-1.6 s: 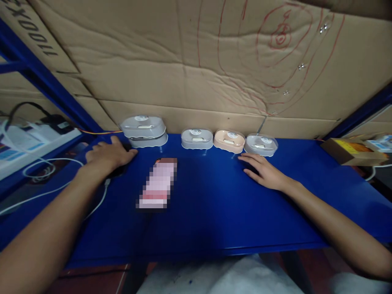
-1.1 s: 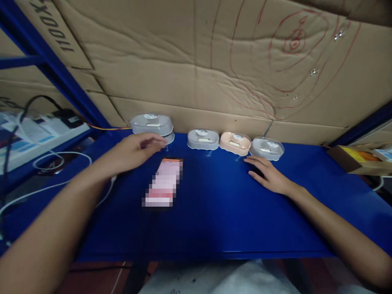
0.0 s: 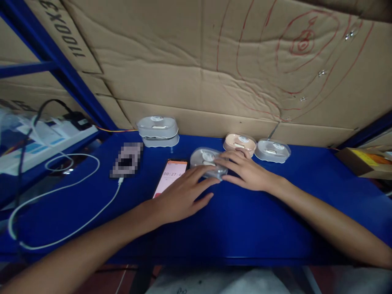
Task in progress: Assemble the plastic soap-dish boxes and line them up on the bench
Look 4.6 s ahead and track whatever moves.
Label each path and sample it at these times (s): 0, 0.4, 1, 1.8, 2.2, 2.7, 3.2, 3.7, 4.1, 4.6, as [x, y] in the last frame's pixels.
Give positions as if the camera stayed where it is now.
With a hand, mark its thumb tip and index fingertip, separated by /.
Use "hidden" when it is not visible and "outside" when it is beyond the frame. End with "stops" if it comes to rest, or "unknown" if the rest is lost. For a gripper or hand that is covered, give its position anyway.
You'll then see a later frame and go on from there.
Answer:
grey soap-dish tray: [207, 165] [224, 196] [222, 197] [230, 203] [228, 195] [238, 184] [218, 195] [219, 195] [222, 198] [215, 190]
clear soap-dish lid with sticker: [207, 158] [224, 191] [222, 190] [230, 169] [234, 167] [234, 167] [234, 167] [233, 166] [234, 164] [218, 183]
cream soap-dish base: hidden hidden hidden [230, 224] [220, 217] [218, 206] [198, 203] [217, 214] [221, 218] hidden
left hand: [211, 192]/[219, 183] [214, 208]/[229, 198] [216, 213]/[224, 179] [211, 222]/[219, 203] [219, 220]/[219, 177] [212, 217]/[216, 172] [207, 175]/[209, 167] [208, 182]/[209, 170] [208, 182]/[213, 175] [202, 167]/[210, 169]
right hand: [223, 174]/[214, 157] [241, 159]/[236, 143] [237, 185]/[227, 160] [243, 186]/[235, 170] [235, 217]/[229, 200] [245, 196]/[240, 193] [225, 224]/[217, 198] [237, 183]/[231, 165] [243, 176]/[235, 162] [238, 199]/[224, 190]

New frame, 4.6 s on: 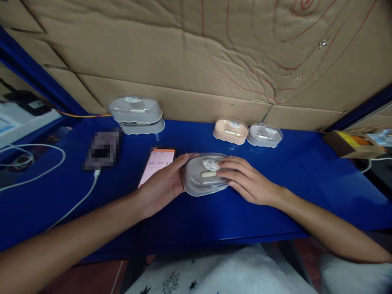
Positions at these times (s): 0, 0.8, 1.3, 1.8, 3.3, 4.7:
grey soap-dish tray: [205, 177] [205, 177] [232, 181] hidden [256, 132] [256, 132]
clear soap-dish lid with sticker: [207, 170] [207, 171] [232, 175] hidden [256, 126] [256, 126]
peach soap-dish tray: [231, 132] [231, 132] [231, 132] [231, 132] [220, 180] [253, 146]
clear soap-dish lid with sticker: [232, 127] [232, 127] [232, 127] [232, 127] [220, 173] [222, 147]
left hand: [190, 154]/[200, 156] [197, 158]/[201, 159] [206, 189]/[214, 170] [205, 195]/[214, 193] [208, 202]/[215, 166] [201, 186]/[202, 159]
right hand: [230, 185]/[215, 177] [224, 195]/[216, 177] [250, 191]/[237, 179] unknown

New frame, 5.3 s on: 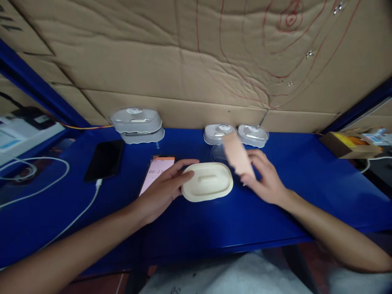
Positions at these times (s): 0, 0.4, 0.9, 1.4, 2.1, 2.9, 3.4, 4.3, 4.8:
peach soap-dish tray: [238, 158] [211, 183] [215, 192] [210, 184] [211, 186] [212, 187] [212, 187] [250, 175] [284, 144]
clear soap-dish lid with sticker: [220, 153] [220, 153] [227, 155] [212, 172] [213, 177] [214, 181] [214, 181] [252, 170] [286, 139]
cream soap-dish base: [207, 181] [199, 202] [213, 212] [209, 199] hidden hidden hidden hidden hidden
left hand: [198, 171]/[199, 163] [204, 173]/[208, 166] [203, 180]/[208, 174] [193, 167]/[201, 168] [199, 166]/[208, 164] [211, 205]/[208, 165] [211, 207]/[207, 167] [205, 198]/[213, 175] [206, 200]/[213, 190]
right hand: [241, 175]/[237, 167] [220, 209]/[212, 188] [233, 169]/[229, 149] [232, 183]/[219, 165] [228, 202]/[217, 170] [228, 209]/[220, 167] [229, 209]/[220, 171] [264, 189]/[250, 163] [290, 150]/[288, 136]

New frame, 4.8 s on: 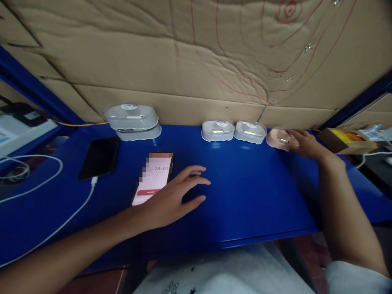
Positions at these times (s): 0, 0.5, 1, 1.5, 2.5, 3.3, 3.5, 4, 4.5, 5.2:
peach soap-dish tray: [282, 140] [267, 137] stops
clear soap-dish lid with sticker: [283, 136] [267, 132] stops
grey soap-dish tray: [218, 132] [218, 132] [207, 167] [219, 183] [220, 171] [219, 163] [221, 164] [212, 173] [209, 176] [205, 184]
clear soap-dish lid with sticker: [218, 127] [218, 127] [207, 161] [217, 153] [209, 142] [209, 142] [209, 142] [209, 142] [209, 142] [221, 150]
cream soap-dish base: hidden hidden hidden [218, 199] [219, 195] [215, 205] [217, 204] [205, 189] [199, 194] [205, 203]
left hand: [203, 196]/[211, 187] [203, 196]/[212, 187] [203, 191]/[206, 163] [205, 202]/[209, 175] [205, 200]/[206, 166] [203, 217]/[204, 184] [207, 221]/[207, 176] [206, 195]/[192, 153] [199, 174]/[199, 159] [191, 166]/[197, 164]
right hand: [288, 147]/[285, 132] [240, 144]/[244, 119] [213, 180]/[210, 163] [224, 165]/[223, 154] [224, 185]/[222, 177] [222, 178]/[218, 171] [227, 170]/[222, 166] [223, 188]/[218, 179] [215, 204]/[203, 187] [224, 162]/[222, 145]

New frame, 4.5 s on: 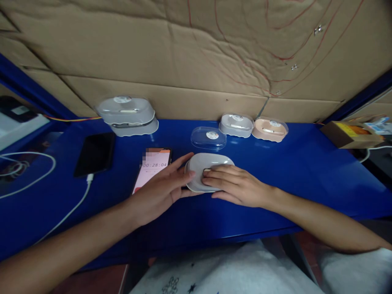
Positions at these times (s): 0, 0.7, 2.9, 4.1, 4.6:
grey soap-dish tray: [236, 127] [236, 127] [236, 127] [203, 168] [214, 179]
clear soap-dish lid with sticker: [236, 122] [236, 122] [236, 122] [202, 163] [221, 146]
grey soap-dish tray: [208, 173] [205, 180] hidden [273, 131] [273, 131]
clear soap-dish lid with sticker: [208, 137] [221, 145] hidden [274, 125] [274, 125]
cream soap-dish base: [199, 191] [205, 199] hidden hidden hidden
left hand: [198, 170]/[198, 155] [190, 162]/[196, 159] [200, 173]/[202, 172] [202, 187]/[198, 153] [206, 197]/[201, 155]
right hand: [215, 201]/[202, 184] [225, 158]/[222, 139] unknown

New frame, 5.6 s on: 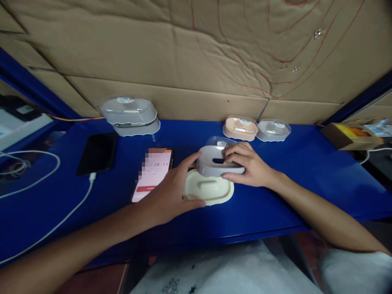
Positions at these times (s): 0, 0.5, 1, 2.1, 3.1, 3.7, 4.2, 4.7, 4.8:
grey soap-dish tray: [219, 163] [235, 135] [204, 167] [203, 173] [201, 171] [201, 171] [203, 171] [218, 170] [236, 166]
clear soap-dish lid with sticker: [219, 142] [219, 142] [219, 142] [220, 145] [202, 164] [202, 165] [203, 167] [218, 164] [236, 161]
cream soap-dish base: [208, 188] [199, 172] [184, 180] [201, 191] hidden hidden hidden hidden hidden
left hand: [207, 202]/[200, 154] [192, 166]/[192, 158] [184, 150]/[195, 155] [187, 157]/[195, 160] [187, 153]/[198, 155] [186, 153]/[198, 157] [186, 154]/[200, 156] [195, 163]/[202, 163] [201, 170]/[204, 164]
right hand: [222, 179]/[224, 166] [238, 153]/[233, 147] [211, 190]/[207, 166] [222, 159]/[223, 140] [215, 189]/[205, 155] [216, 186]/[205, 157] [217, 189]/[204, 160] [231, 190]/[219, 155] [250, 181]/[239, 148]

